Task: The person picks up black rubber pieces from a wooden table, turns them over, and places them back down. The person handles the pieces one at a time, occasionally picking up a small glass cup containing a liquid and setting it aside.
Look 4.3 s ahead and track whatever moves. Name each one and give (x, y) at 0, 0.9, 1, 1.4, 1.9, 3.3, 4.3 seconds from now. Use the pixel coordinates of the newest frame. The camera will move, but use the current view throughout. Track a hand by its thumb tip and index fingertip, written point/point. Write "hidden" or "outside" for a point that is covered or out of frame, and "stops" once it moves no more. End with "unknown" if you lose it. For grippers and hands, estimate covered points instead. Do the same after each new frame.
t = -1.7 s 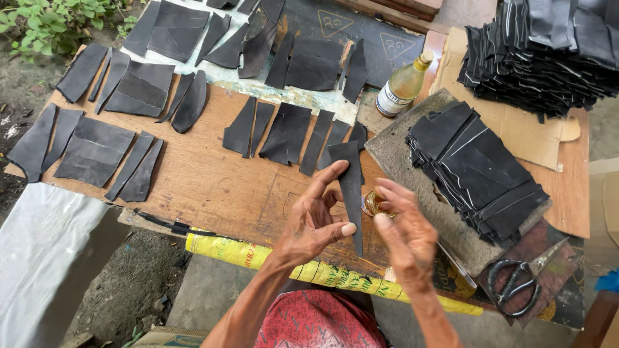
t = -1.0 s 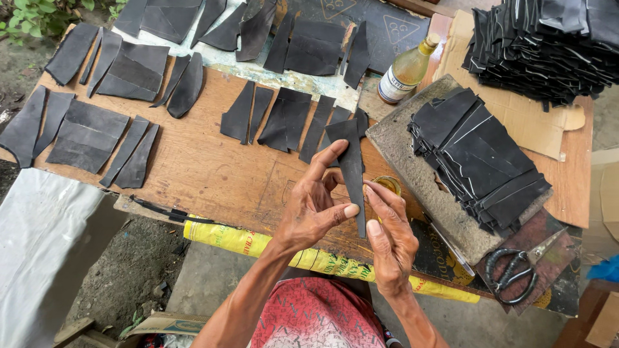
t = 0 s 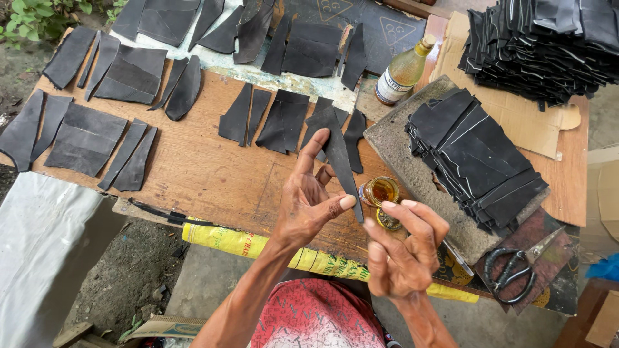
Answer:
narrow tapered black rubber strip: (338, 153) (308, 164) (311, 164) (323, 175) (351, 205) (360, 215) (350, 198)
left hand: (354, 200)/(326, 131) (304, 159)/(277, 129) (303, 165)/(283, 139) (314, 189)/(300, 168) (345, 218)/(331, 193) (361, 229)/(362, 177) (355, 221)/(345, 154)
right hand: (372, 239)/(370, 216) (403, 213)/(388, 199) (403, 212)/(388, 201) (404, 202)/(391, 188) (364, 194)/(403, 156) (376, 202)/(375, 175) (372, 228)/(367, 201)

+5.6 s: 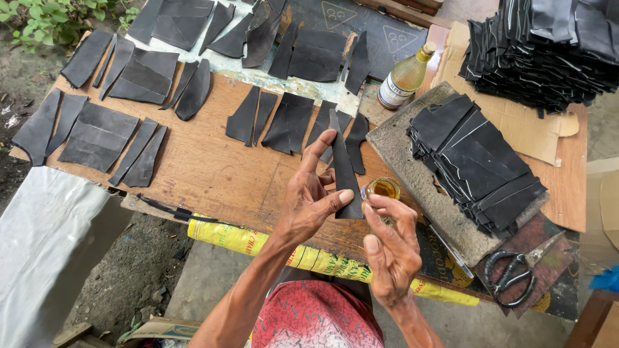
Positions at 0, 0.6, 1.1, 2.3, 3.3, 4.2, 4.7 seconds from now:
narrow tapered black rubber strip: (344, 174) (344, 174) (368, 204) (376, 217) (348, 184) outside outside
left hand: (353, 194)/(332, 132) (352, 195)/(332, 132) (371, 234)/(361, 159) (378, 249)/(377, 173) (340, 177)/(319, 142) (306, 25)/(289, 11) outside
right hand: (370, 239)/(367, 211) (378, 252)/(369, 215) (392, 219)/(381, 176) (415, 207)/(401, 168) (362, 213)/(395, 172) (399, 161)/(449, 121) (398, 222)/(387, 224)

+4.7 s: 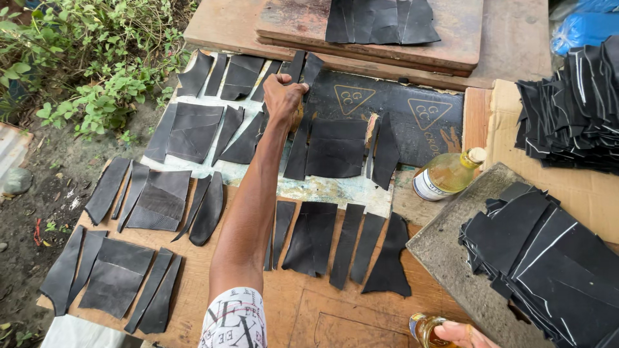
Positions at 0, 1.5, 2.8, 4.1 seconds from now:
narrow tapered black rubber strip: (294, 68) (293, 62) (336, 109) (336, 109)
wide black rubber panel with seam: (571, 274) (571, 274) (571, 262) (580, 242)
left hand: (306, 87)/(288, 82) (297, 88)/(293, 87) (570, 261)/(570, 235) (590, 261)/(577, 239)
right hand: (456, 323)/(442, 321) (438, 343)/(450, 319) outside outside

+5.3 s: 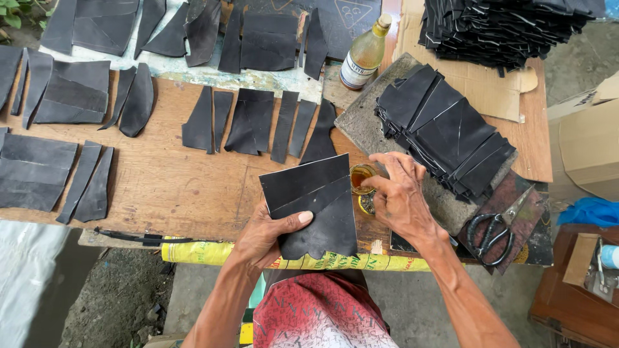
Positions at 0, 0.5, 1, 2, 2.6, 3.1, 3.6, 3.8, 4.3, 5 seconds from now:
wide black rubber panel with seam: (311, 207) (315, 208) (335, 215) (328, 208) (326, 201) (327, 197) (325, 189) (321, 182) (312, 173) (312, 172)
left hand: (308, 215)/(304, 189) (309, 218)/(307, 190) (330, 222)/(334, 194) (324, 216)/(325, 192) (320, 210)/(321, 185) (324, 208)/(325, 185) (320, 200)/(320, 176) (317, 192)/(316, 171) (309, 184)/(309, 166) (310, 184)/(309, 164)
right hand: (382, 194)/(366, 187) (387, 195)/(367, 188) (386, 189)/(384, 163) (387, 214)/(380, 185) (395, 220)/(392, 182) (388, 216)/(381, 184) (386, 223)/(377, 187) (384, 226)/(376, 191) (380, 231)/(370, 200) (384, 235)/(372, 202)

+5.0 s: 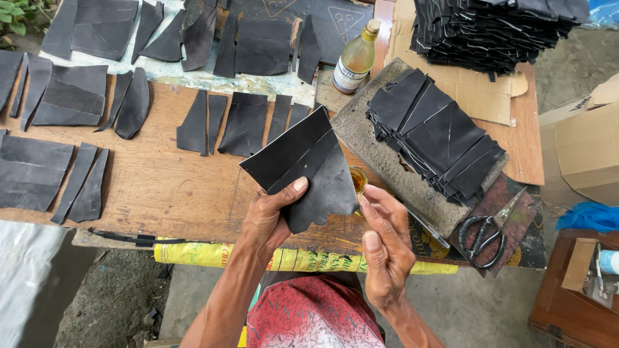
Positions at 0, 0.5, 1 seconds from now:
wide black rubber panel with seam: (307, 172) (312, 175) (327, 212)
left hand: (303, 183)/(303, 164) (309, 189)/(312, 170) (319, 219)/(328, 194)
right hand: (373, 231)/(362, 200) (380, 227)/(361, 189) (381, 209)/(376, 163)

